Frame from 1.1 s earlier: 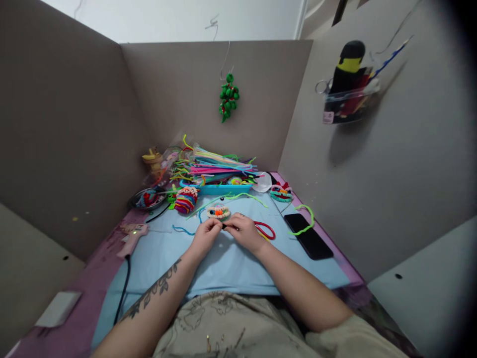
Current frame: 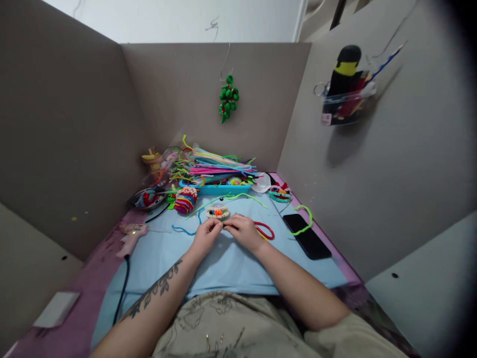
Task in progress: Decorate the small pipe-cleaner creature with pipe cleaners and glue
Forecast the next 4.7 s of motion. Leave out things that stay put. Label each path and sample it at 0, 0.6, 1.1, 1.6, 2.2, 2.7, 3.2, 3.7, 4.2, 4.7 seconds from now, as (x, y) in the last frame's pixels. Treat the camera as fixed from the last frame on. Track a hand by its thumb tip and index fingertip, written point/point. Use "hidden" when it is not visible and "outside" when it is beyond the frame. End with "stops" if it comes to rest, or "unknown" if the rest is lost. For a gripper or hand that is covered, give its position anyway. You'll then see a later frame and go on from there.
left hand: (222, 224)/(222, 229) (222, 225)/(223, 217) (220, 224)/(224, 221) (222, 225)/(226, 221) (222, 225)/(222, 224) (222, 224)/(224, 222) (222, 224)/(216, 221) (223, 224)/(217, 223) (223, 223)/(218, 222) (223, 223)/(224, 218)

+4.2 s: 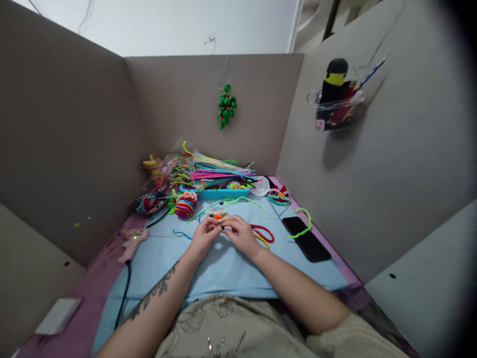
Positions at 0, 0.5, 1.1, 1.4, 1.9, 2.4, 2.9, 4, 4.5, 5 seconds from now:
small black bead: (223, 228) (223, 225) (224, 223) (223, 225) (225, 222) (222, 221) (221, 209) (233, 211) (237, 202) (234, 203)
blue pipe cleaner: (188, 238) (188, 238) (188, 238) (197, 226) (216, 234) (214, 238) (231, 246) (223, 213) (219, 207) (219, 203)
left hand: (223, 227)/(218, 225) (223, 227)/(224, 222) (206, 227)/(204, 222) (198, 234)/(194, 235) (210, 238)/(209, 240) (211, 241)/(215, 235) (217, 212)/(217, 213) (215, 225)/(216, 228) (205, 214)/(207, 216) (204, 215)/(203, 222)
right hand: (225, 230)/(221, 226) (225, 228)/(226, 230) (227, 224)/(229, 228) (226, 225)/(228, 228) (226, 224)/(228, 226) (223, 223)/(224, 224) (223, 211)/(224, 211) (235, 212)/(233, 211) (238, 203)/(240, 202) (235, 205)/(236, 204)

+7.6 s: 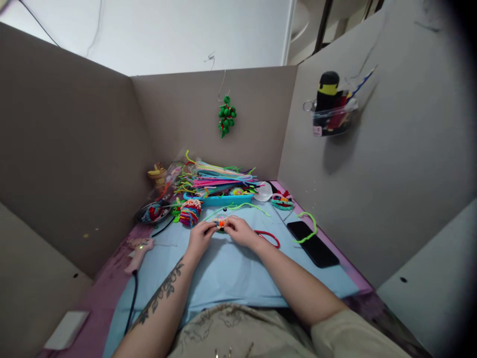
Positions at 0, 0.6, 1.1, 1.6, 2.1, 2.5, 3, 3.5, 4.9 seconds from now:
right hand: (226, 228)/(226, 231) (225, 228)/(225, 231) (224, 227)/(224, 230) (224, 227)/(224, 230) (223, 228)/(219, 223) stops

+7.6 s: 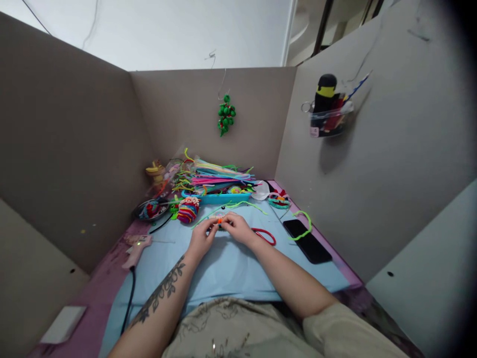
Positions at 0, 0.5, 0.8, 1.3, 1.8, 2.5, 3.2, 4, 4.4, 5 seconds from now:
blue pipe cleaner: (216, 223) (216, 223) (217, 225) (219, 235) (217, 226) (218, 226) (222, 233) (217, 223) (217, 223) (219, 232)

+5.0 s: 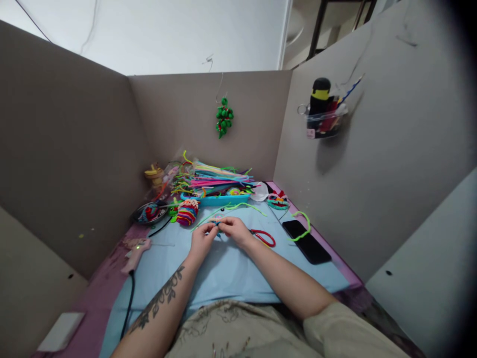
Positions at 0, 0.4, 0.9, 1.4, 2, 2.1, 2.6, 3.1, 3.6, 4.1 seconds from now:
blue pipe cleaner: (218, 234) (219, 234) (220, 234) (218, 216) (214, 217) stops

